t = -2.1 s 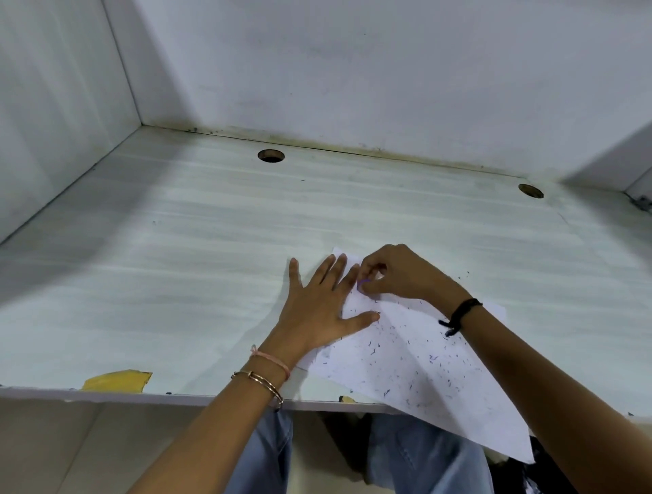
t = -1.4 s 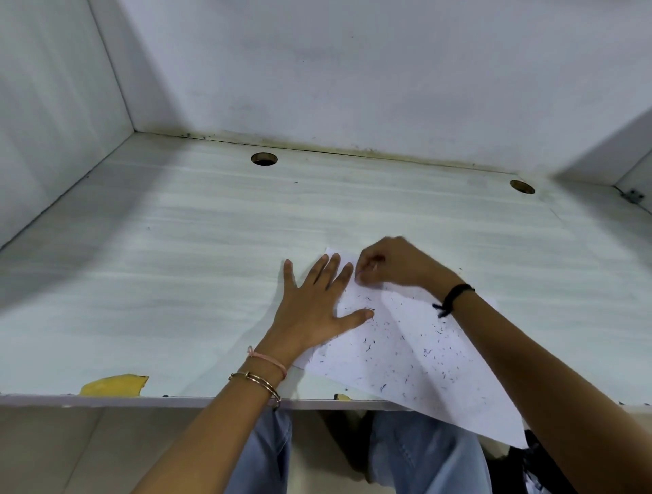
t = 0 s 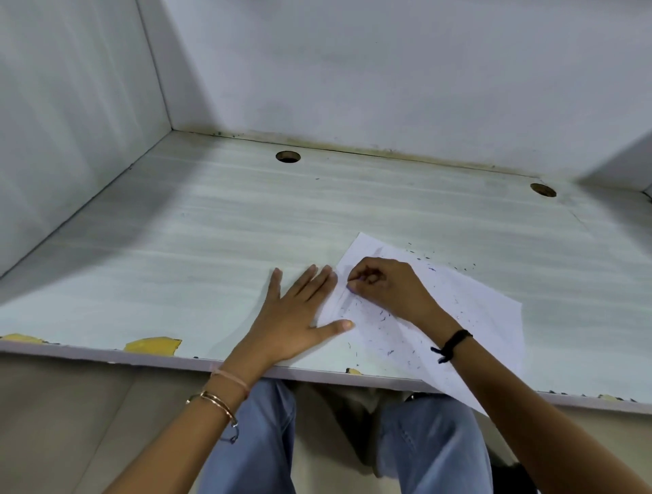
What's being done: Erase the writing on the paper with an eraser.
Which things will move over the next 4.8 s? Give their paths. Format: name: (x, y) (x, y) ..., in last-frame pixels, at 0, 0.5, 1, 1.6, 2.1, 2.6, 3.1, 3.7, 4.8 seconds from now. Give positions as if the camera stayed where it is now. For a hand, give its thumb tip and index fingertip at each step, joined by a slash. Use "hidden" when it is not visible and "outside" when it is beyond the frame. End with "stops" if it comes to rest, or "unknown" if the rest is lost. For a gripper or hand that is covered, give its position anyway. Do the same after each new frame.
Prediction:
small purple eraser: (350, 285) (340, 305) (336, 307) (335, 305) (356, 273) (351, 291) (343, 291) (350, 272) (366, 271)
left hand: (349, 322)/(334, 269) (357, 325)/(337, 266) (359, 323)/(336, 265) (359, 324)/(336, 265) (358, 323)/(335, 265) (359, 324)/(337, 265) (358, 323)/(336, 265) (358, 322)/(336, 265) (378, 304)/(359, 252)
right hand: (354, 286)/(352, 283) (343, 309)/(334, 308) (339, 313)/(334, 312) (339, 313)/(332, 311) (357, 280)/(352, 280) (350, 300)/(346, 298) (343, 298)/(338, 297) (350, 279)/(346, 279) (371, 275)/(367, 274)

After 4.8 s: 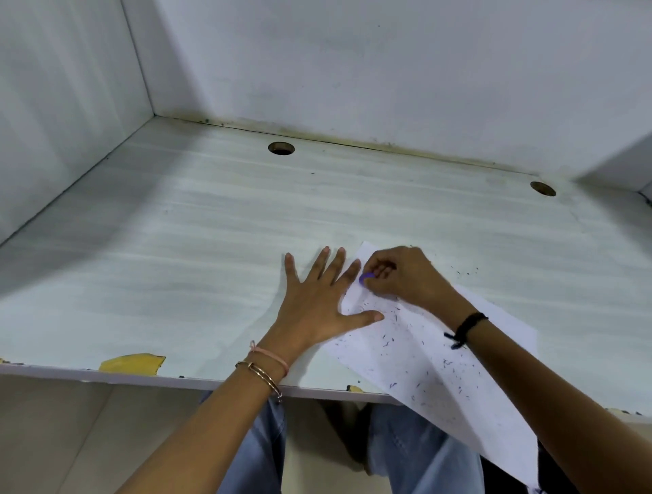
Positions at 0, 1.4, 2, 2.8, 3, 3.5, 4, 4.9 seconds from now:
small purple eraser: (366, 276) (363, 275) (398, 247) (370, 264) (399, 246) (393, 248) (372, 263) (332, 294)
white sheet of paper: (438, 346) (438, 346) (438, 346) (438, 346) (438, 346) (438, 346) (442, 326) (432, 322)
left hand: (380, 313)/(358, 255) (380, 310)/(359, 253) (386, 290)/(366, 245) (386, 291)/(367, 242) (387, 292)/(366, 244) (381, 278)/(363, 244) (336, 312)/(326, 269) (346, 316)/(325, 262)
right hand: (372, 281)/(367, 280) (371, 282)/(362, 282) (400, 247)/(400, 248) (374, 271)/(371, 273) (396, 251)/(394, 253) (388, 253)/(387, 254) (367, 269)/(365, 266) (334, 297)/(331, 297)

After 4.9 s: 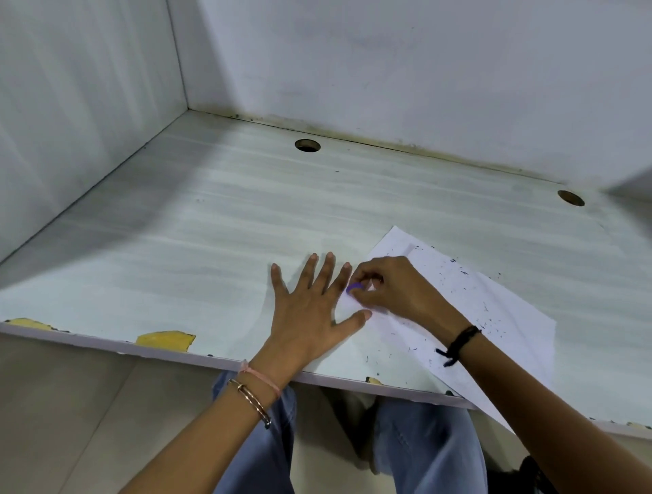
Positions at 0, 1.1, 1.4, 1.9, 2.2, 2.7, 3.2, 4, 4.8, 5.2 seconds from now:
small purple eraser: (354, 288) (350, 294) (346, 298) (385, 263) (364, 283) (378, 259) (363, 278) (393, 246) (380, 260) (392, 252)
left hand: (367, 310)/(348, 258) (367, 310)/(349, 259) (366, 311)/(349, 258) (373, 304)/(347, 253) (379, 301)/(365, 249) (379, 298)/(365, 249) (379, 298)/(365, 251) (379, 299)/(365, 251) (395, 293)/(367, 237) (394, 292)/(363, 236)
right hand: (357, 291)/(353, 291) (354, 301)/(349, 301) (350, 307)/(346, 307) (384, 270)/(382, 272) (364, 289)/(361, 288) (377, 262)/(377, 264) (364, 284)/(363, 286) (390, 251)/(393, 252) (380, 264)/(379, 265) (391, 255)/(391, 256)

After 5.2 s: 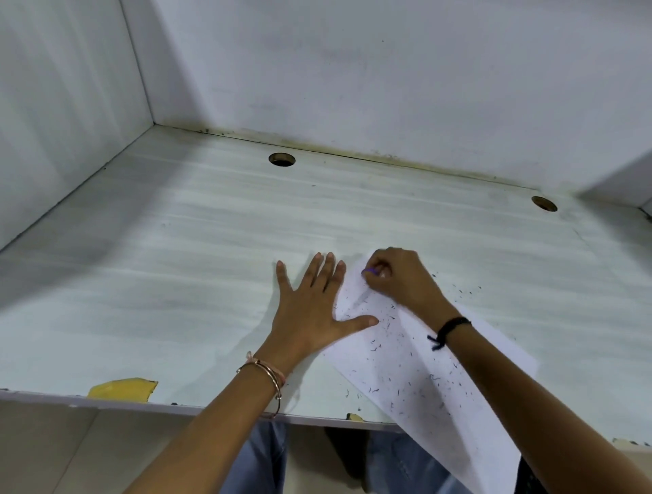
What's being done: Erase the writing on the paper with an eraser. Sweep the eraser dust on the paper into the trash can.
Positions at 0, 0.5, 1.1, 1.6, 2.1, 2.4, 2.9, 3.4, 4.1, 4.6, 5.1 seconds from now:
small purple eraser: (371, 271) (379, 259) (362, 272) (388, 255) (405, 248) (375, 264) (394, 251) (401, 246) (446, 259) (470, 259) (490, 258)
white sheet of paper: (435, 365) (435, 365) (435, 365) (435, 365) (435, 365) (435, 365) (435, 365) (435, 365) (435, 365) (435, 365) (452, 344)
left hand: (374, 315)/(340, 256) (374, 314)/(343, 255) (374, 315)/(342, 254) (373, 314)/(342, 255) (373, 314)/(349, 258) (372, 313)/(349, 258) (372, 313)/(349, 260) (372, 313)/(349, 258) (369, 308)/(348, 257) (369, 307)/(347, 257) (365, 303)/(338, 255)
right hand: (370, 274)/(370, 275) (376, 264)/(375, 266) (363, 279)/(362, 281) (384, 262)/(385, 264) (399, 252)/(403, 256) (366, 268)/(371, 270) (386, 255)/(392, 258) (395, 247)/(402, 250) (439, 257)/(421, 262) (488, 255)/(472, 243) (532, 286)/(522, 276)

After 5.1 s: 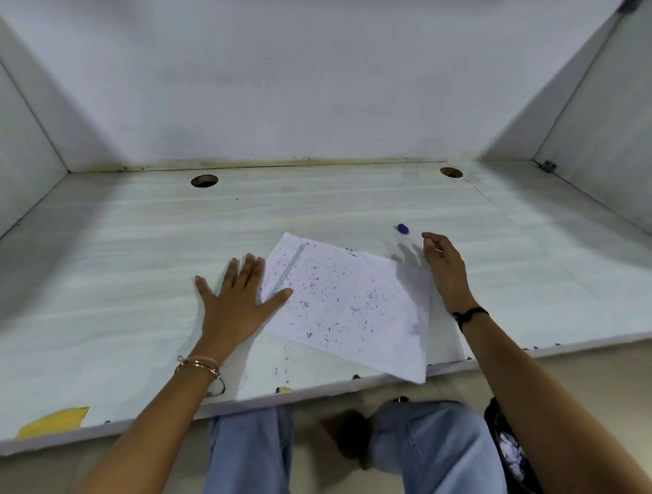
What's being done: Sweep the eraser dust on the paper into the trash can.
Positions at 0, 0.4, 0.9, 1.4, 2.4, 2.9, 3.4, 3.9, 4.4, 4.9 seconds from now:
white sheet of paper: (348, 303) (361, 289) (382, 276) (419, 218) (400, 202) (322, 217) (246, 237) (217, 266) (161, 309) (161, 309)
left hand: (287, 291)/(260, 255) (304, 285)/(270, 263) (317, 273)/(289, 247) (335, 214)/(336, 212) (320, 201)/(307, 199) (287, 226)/(282, 213) (168, 216)/(163, 216) (77, 263)/(92, 258) (201, 282)/(208, 264) (247, 265)/(258, 259)
right hand: (429, 242)/(421, 236) (412, 269)/(433, 264) (436, 261)/(432, 252) (487, 217)/(482, 206) (469, 205)/(460, 205) (403, 203)/(407, 198) (295, 224)/(292, 219) (264, 254)/(261, 254) (242, 282)/(245, 289) (304, 275)/(290, 273)

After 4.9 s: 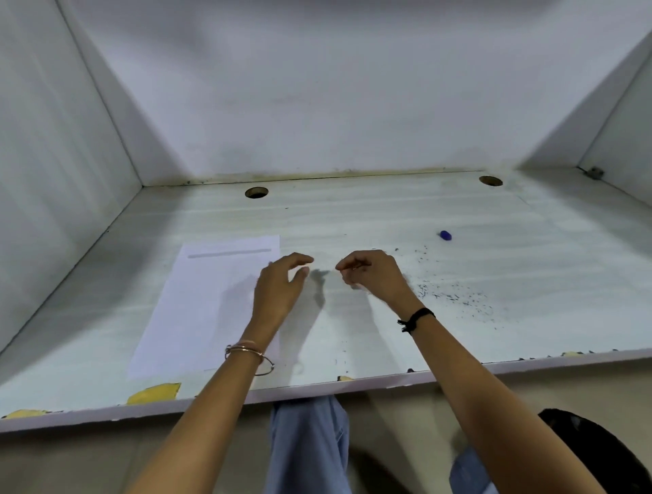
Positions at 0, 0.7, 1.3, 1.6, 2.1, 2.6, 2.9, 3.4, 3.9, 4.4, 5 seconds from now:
black trash can with liner: (593, 450) (593, 450) (593, 450) outside outside outside (610, 467) (513, 462) (496, 457) (499, 460) (512, 462)
left hand: (305, 267)/(314, 262) (641, 356)/outside (600, 453)/(605, 455) (569, 463)/(574, 465) (559, 442)/(564, 444) (579, 431)/(591, 430) (537, 409)/(548, 405) (354, 333)/(316, 305) (372, 310)/(334, 280) (386, 313)/(367, 282) (383, 308)/(357, 279)
right hand: (356, 277)/(342, 274) outside outside outside outside (605, 489)/(608, 485) (564, 470)/(573, 451) (517, 455)/(524, 432) (507, 460)/(511, 434) (507, 459)/(513, 429) (512, 458)/(519, 429)

